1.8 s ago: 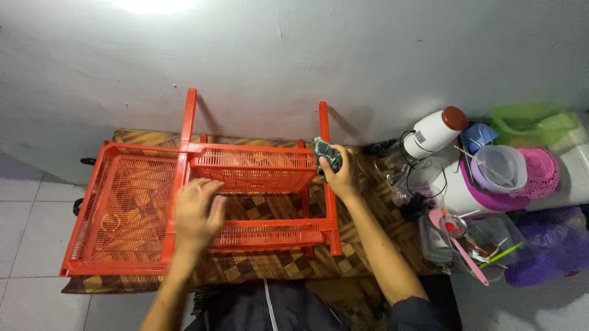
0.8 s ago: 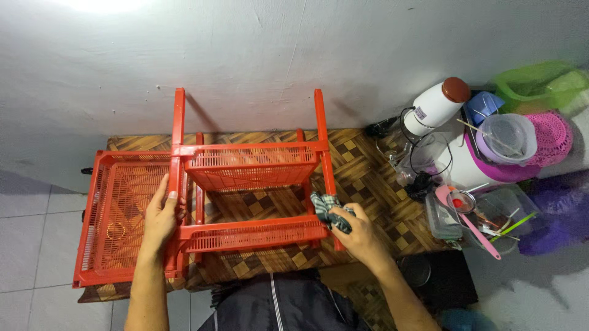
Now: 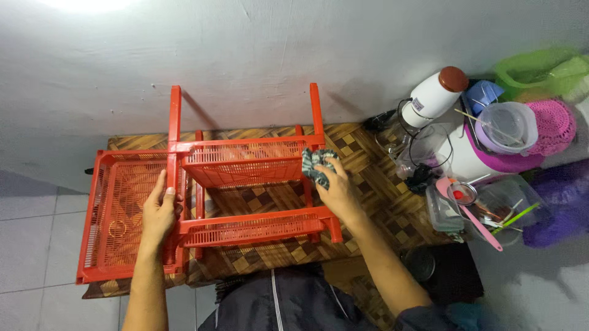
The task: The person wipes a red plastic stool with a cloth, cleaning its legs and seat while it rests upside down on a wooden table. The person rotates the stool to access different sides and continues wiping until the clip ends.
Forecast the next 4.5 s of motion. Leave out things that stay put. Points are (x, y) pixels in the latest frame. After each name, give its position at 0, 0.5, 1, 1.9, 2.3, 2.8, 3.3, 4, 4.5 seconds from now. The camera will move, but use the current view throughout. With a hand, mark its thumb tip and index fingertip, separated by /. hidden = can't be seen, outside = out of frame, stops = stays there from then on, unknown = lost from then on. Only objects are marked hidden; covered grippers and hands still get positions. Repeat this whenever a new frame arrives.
dark green checked cloth: (316, 165) (329, 240) (355, 207) (259, 139) (207, 139) (269, 139) (303, 130) (236, 137) (228, 141)
red plastic stool-like rack: (248, 187) (250, 188) (258, 187) (256, 188) (259, 185) (256, 188) (257, 187) (263, 188) (261, 189)
left hand: (172, 191)/(165, 171) (173, 189)/(167, 170) (182, 192)/(177, 174) (183, 145)/(185, 131) (180, 147)/(183, 130) (184, 145)/(185, 129) (185, 146)/(186, 130) (185, 147)/(170, 133) (183, 145)/(171, 134)
right hand: (316, 184)/(317, 170) (338, 256)/(331, 240) (357, 209)/(361, 196) (252, 129)/(264, 133) (180, 151)/(186, 141) (268, 156)/(262, 149) (308, 135)/(310, 127) (215, 135)/(227, 142) (223, 160)/(218, 153)

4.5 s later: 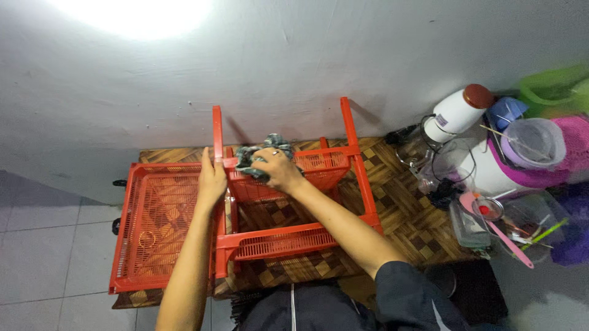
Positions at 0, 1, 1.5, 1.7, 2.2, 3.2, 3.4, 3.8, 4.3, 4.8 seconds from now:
dark green checked cloth: (262, 154) (330, 135) (273, 145) (256, 145) (246, 150) (325, 144) (326, 143) (306, 146) (231, 154) (293, 154)
left hand: (218, 158)/(205, 147) (217, 150)/(213, 142) (218, 150)/(215, 142) (217, 150)/(214, 142) (220, 153)/(215, 144) (220, 154)/(215, 145) (220, 154)/(215, 145) (221, 155)/(216, 146) (224, 158)/(220, 154) (220, 156)/(215, 147)
right hand: (257, 173)/(253, 165) (325, 136)/(330, 133) (251, 141)/(260, 147) (234, 143)/(242, 144) (243, 167)/(234, 154) (322, 155)/(320, 146) (321, 143)/(326, 143) (287, 142)/(296, 144) (225, 166)/(220, 154) (302, 170)/(290, 161)

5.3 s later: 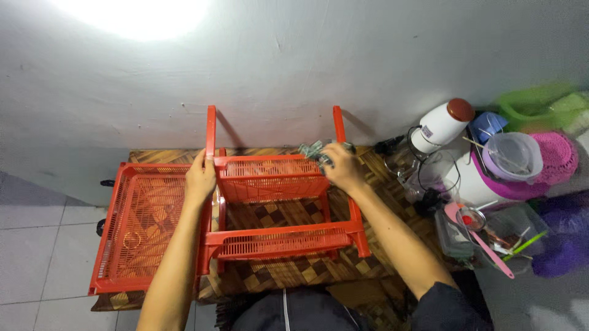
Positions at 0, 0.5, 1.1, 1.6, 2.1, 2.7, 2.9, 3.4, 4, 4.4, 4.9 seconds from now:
dark green checked cloth: (320, 153) (329, 152) (289, 153) (247, 153) (262, 155) (322, 156) (335, 162) (304, 160) (248, 157) (272, 162) (324, 157)
right hand: (326, 161)/(325, 154) (323, 146)/(330, 146) (257, 149)/(270, 153) (215, 156)/(220, 148) (261, 175)/(249, 168) (322, 156)/(322, 156) (330, 141)/(332, 143) (273, 144)/(278, 148) (215, 165)/(214, 156) (266, 180)/(255, 173) (315, 173)/(310, 164)

